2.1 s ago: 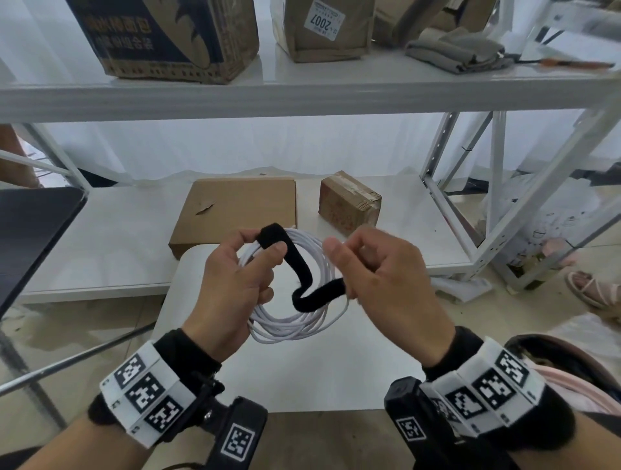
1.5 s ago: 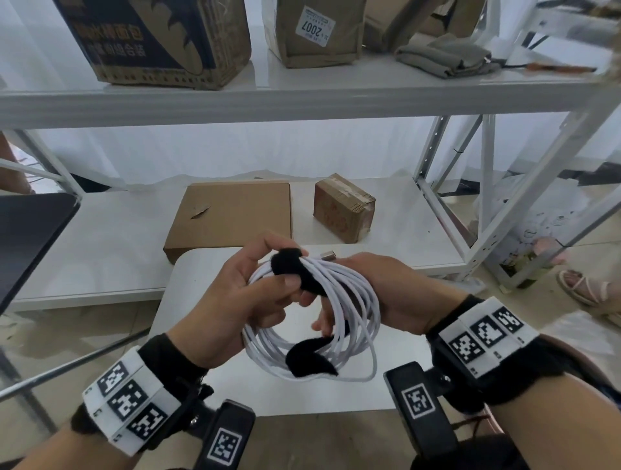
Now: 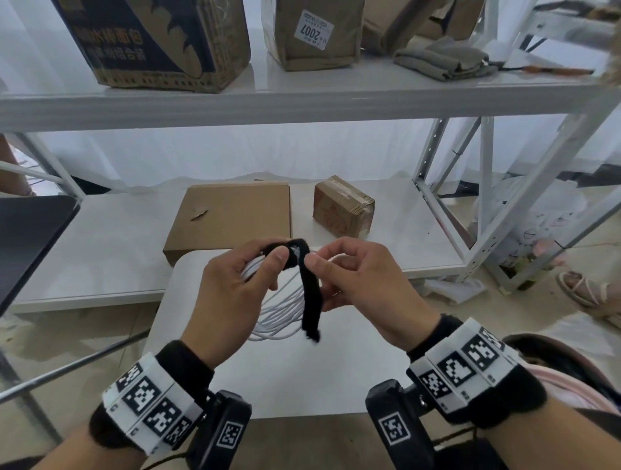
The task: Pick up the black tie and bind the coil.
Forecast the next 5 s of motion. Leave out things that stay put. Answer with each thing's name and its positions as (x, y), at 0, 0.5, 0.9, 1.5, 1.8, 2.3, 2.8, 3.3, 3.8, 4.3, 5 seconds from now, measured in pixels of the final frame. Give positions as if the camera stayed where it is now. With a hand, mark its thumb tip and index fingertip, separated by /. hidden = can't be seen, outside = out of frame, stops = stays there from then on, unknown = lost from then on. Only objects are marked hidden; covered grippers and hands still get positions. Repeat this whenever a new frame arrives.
white coiled cable: (281, 298) (278, 296) (286, 301) (297, 315) (299, 316) (299, 321) (283, 315) (283, 306) (281, 300) (302, 317) (305, 320)
black fabric tie: (307, 276) (309, 272) (309, 274) (317, 291) (317, 289) (305, 290) (302, 273) (303, 261) (282, 251) (312, 266) (303, 270)
left hand: (279, 248)/(292, 246) (280, 247)/(292, 240) (274, 246)/(293, 242) (279, 255)/(308, 262) (288, 256)/(312, 263) (273, 258)/(304, 267) (277, 251)/(298, 262) (262, 242)/(283, 255) (253, 237)/(276, 244) (281, 248)/(308, 260) (274, 248)/(296, 272)
right hand: (309, 258)/(313, 266) (305, 273)/(309, 257) (304, 280)/(316, 243) (314, 288)/(299, 270) (303, 289)/(298, 270) (308, 299)/(292, 273) (321, 258)/(327, 249) (306, 271)/(309, 258) (294, 274)/(290, 271) (302, 279)/(313, 244) (316, 265)/(295, 262)

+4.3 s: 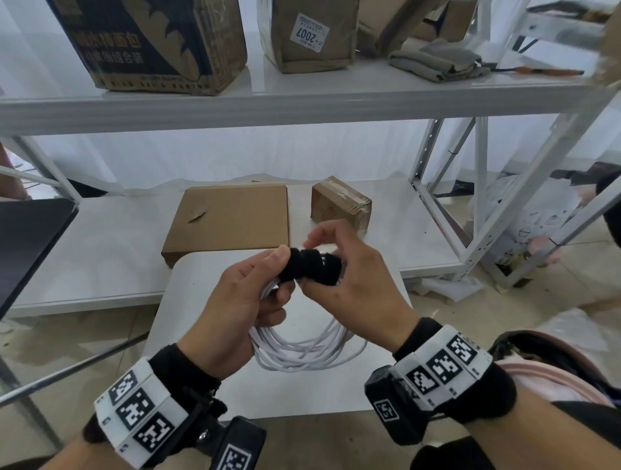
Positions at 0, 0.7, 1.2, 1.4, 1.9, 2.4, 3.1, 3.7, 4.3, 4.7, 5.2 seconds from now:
white coiled cable: (301, 316) (304, 318) (312, 332) (317, 336) (296, 331) (299, 330) (297, 322) (300, 275) (297, 286) (300, 275) (293, 295)
black fabric tie: (310, 266) (301, 270) (307, 282) (312, 287) (312, 282) (309, 274) (298, 266) (340, 235) (338, 270) (347, 273) (324, 303)
left hand: (280, 248)/(306, 260) (273, 247)/(295, 271) (281, 257)/(305, 274) (287, 262)/(313, 278) (286, 256)/(306, 282) (279, 255)/(300, 280) (272, 249)/(298, 264) (269, 247)/(288, 247) (259, 231)/(279, 257) (242, 237)/(277, 246) (259, 264)/(273, 271)
right hand: (300, 278)/(312, 244) (314, 265)/(294, 261) (309, 295)/(304, 275) (310, 297)/(309, 286) (329, 251)/(336, 245) (325, 248)/(340, 243) (301, 264)/(311, 251) (320, 246)/(325, 247) (331, 225)/(320, 259) (345, 224)/(324, 245) (324, 264)/(312, 278)

